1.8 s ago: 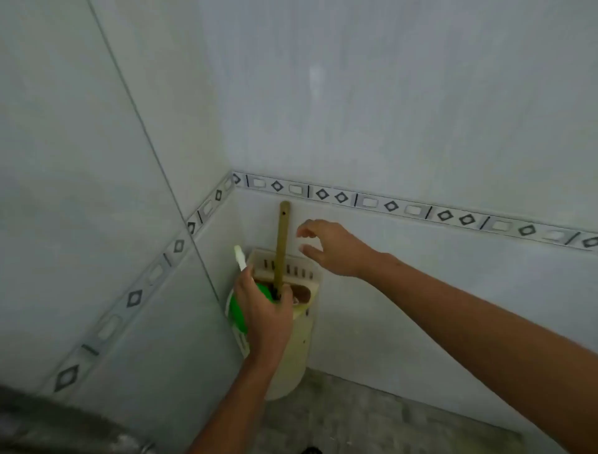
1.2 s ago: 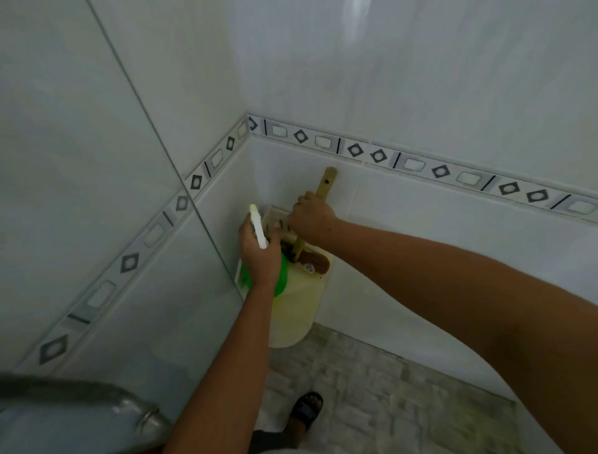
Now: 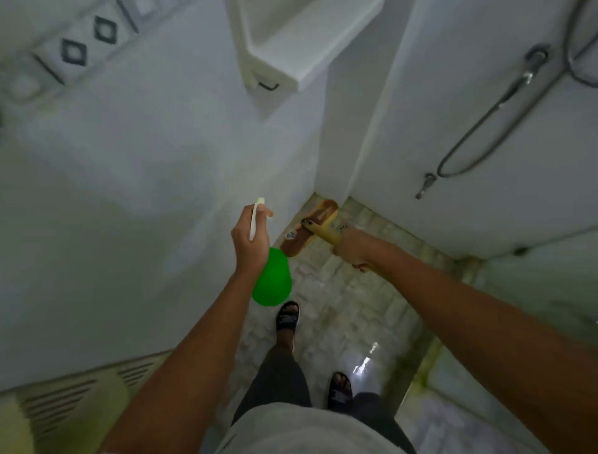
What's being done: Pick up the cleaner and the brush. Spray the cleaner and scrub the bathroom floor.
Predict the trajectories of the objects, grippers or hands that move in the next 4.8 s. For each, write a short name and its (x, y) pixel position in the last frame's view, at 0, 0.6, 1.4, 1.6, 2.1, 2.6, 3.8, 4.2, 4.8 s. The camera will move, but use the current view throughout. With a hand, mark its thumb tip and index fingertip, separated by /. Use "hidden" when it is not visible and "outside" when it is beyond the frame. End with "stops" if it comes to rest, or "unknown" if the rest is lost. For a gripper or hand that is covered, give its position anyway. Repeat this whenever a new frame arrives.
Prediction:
green spray bottle: (271, 267) (290, 259) (286, 265) (287, 263) (288, 264) (284, 261) stops
wooden-handled scrub brush: (325, 233) (334, 269) (326, 271) (329, 273) (331, 272) (326, 237) (322, 222) (333, 241) (332, 234)
left hand: (258, 206)/(271, 217) (297, 231)/(299, 235) (302, 241)/(300, 250) (303, 239)/(300, 248) (308, 243)/(300, 249) (296, 236)/(291, 241) stops
right hand: (334, 247)/(345, 257) (331, 274)/(333, 281) (325, 275)/(326, 280) (328, 277)/(329, 282) (330, 275)/(331, 282) (327, 242)/(327, 237) (326, 228)/(324, 229) (332, 244)/(339, 250) (332, 239)/(335, 240)

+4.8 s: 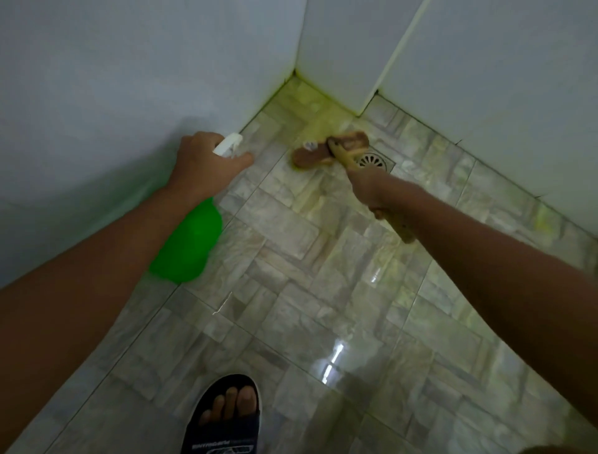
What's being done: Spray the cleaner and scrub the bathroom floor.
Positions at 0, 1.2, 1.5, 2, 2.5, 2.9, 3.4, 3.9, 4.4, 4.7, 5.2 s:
green spray bottle: (192, 228) (192, 225) (194, 229) (188, 245) (176, 273) (184, 280) (271, 289) (290, 280) (289, 274) (287, 272) (280, 272)
wooden-handled scrub brush: (349, 164) (358, 137) (311, 114) (312, 133) (363, 197) (332, 216) (415, 328) (420, 334) (416, 226) (425, 284) (417, 243)
left hand: (253, 152)/(225, 171) (247, 146)/(216, 164) (252, 145)/(221, 168) (257, 167)/(224, 182) (251, 196)/(212, 210) (266, 213)/(229, 221) (365, 249)/(328, 249) (380, 241)/(345, 241) (372, 222)/(333, 222) (369, 215)/(329, 220) (361, 215)/(327, 222)
right hand: (351, 174)/(355, 181) (367, 133)/(385, 146) (319, 119)/(324, 129) (318, 139)/(330, 150) (370, 201)/(389, 213) (336, 226)/(345, 238) (412, 330)/(407, 355) (421, 339)/(416, 356) (421, 235)/(407, 213) (426, 295)/(422, 307) (422, 259)/(411, 257)

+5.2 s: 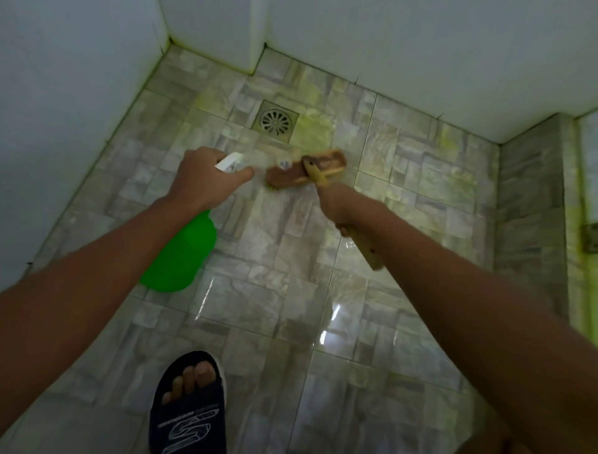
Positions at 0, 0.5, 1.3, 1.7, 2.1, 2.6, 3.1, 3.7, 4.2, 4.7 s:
green spray bottle: (185, 242) (182, 222) (182, 208) (163, 224) (135, 230) (104, 244) (94, 242) (70, 239) (80, 231) (89, 233)
wooden-handled scrub brush: (321, 183) (348, 208) (326, 168) (303, 141) (293, 154) (282, 160) (228, 182) (177, 143) (179, 85) (178, 71)
left hand: (255, 168)/(219, 181) (256, 150)/(225, 168) (242, 133)/(206, 144) (220, 140)/(191, 159) (173, 137)/(150, 158) (147, 150)/(123, 173) (133, 143)/(110, 168) (92, 135)/(61, 162) (118, 131)/(79, 156) (134, 136)/(104, 160)
right hand: (327, 197)/(321, 198) (346, 210)/(356, 234) (327, 175)/(334, 190) (302, 144)/(307, 164) (287, 154)/(300, 177) (278, 163)/(293, 184) (225, 185)/(242, 202) (191, 148)/(199, 155) (183, 87)/(224, 103) (178, 71)/(215, 84)

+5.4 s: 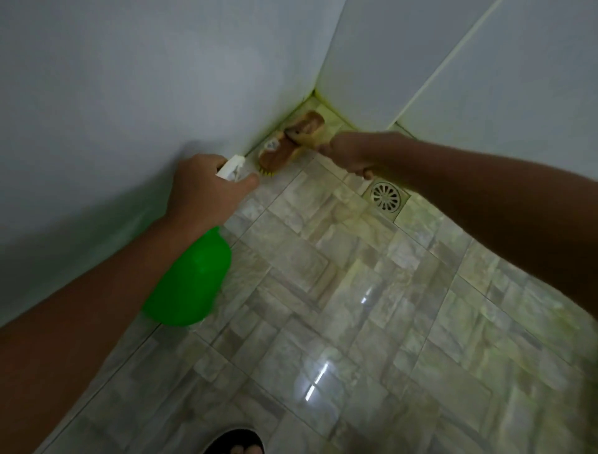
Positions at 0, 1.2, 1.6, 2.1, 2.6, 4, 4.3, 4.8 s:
green spray bottle: (193, 264) (203, 275) (225, 281) (285, 245) (304, 210) (277, 253) (278, 256) (285, 261)
wooden-handled scrub brush: (311, 142) (340, 176) (374, 204) (453, 227) (452, 161) (445, 260) (428, 340) (412, 270)
left hand: (257, 175)/(222, 191) (284, 199)/(248, 209) (309, 215)/(275, 221) (372, 209)/(340, 198) (391, 185)/(359, 171) (373, 239)/(333, 225) (372, 239)/(337, 230) (372, 230)/(341, 223)
right hand: (316, 145)/(346, 166) (340, 179)/(357, 202) (373, 205)/(390, 230) (456, 230)/(444, 245) (456, 158)/(451, 158) (448, 259)/(440, 275) (432, 335)/(423, 350) (416, 279)/(410, 271)

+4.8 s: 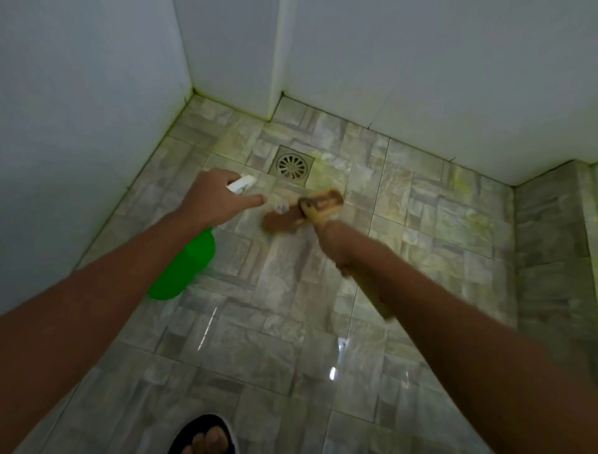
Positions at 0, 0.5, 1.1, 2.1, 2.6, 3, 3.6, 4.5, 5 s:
green spray bottle: (190, 253) (176, 261) (150, 268) (141, 278) (153, 290) (206, 268) (354, 283) (423, 409) (416, 396)
wooden-handled scrub brush: (319, 222) (309, 187) (306, 209) (270, 159) (270, 198) (362, 231) (498, 378) outside outside
left hand: (266, 198)/(232, 201) (249, 197)/(213, 203) (196, 176)/(172, 196) (172, 183)/(149, 205) (200, 199)/(179, 215) (274, 212)/(263, 210) (448, 277)/(436, 271) (505, 407)/(488, 400) (507, 392)/(481, 384)
right hand: (321, 228)/(320, 224) (318, 203)/(315, 194) (298, 207)/(311, 225) (273, 156)/(275, 158) (280, 201)/(267, 188) (362, 232)/(360, 253) (507, 386)/(488, 405) outside outside

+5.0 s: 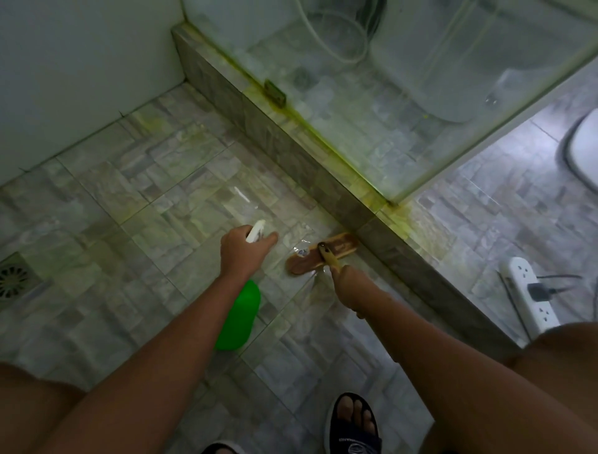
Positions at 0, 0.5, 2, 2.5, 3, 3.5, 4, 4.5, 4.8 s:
green spray bottle: (240, 303) (229, 295) (178, 317) (180, 328) (154, 342) (151, 339) (152, 339) (139, 355) (138, 353)
wooden-handled scrub brush: (335, 265) (324, 251) (289, 233) (278, 241) (157, 193) (217, 224) (199, 212) (73, 239) (120, 234)
left hand: (277, 234)/(261, 250) (264, 221)/(250, 240) (191, 236)/(177, 261) (179, 243)/(175, 267) (136, 262)/(127, 283) (132, 257)/(129, 282) (118, 262)/(119, 281) (90, 292)/(97, 315) (96, 284)/(96, 306)
right hand: (341, 273)/(342, 268) (331, 258)/(333, 263) (298, 240)/(302, 244) (281, 242)/(295, 251) (173, 200)/(176, 198) (220, 228)/(234, 231) (204, 213)/(207, 211) (89, 236)/(99, 238) (131, 227)/(135, 230)

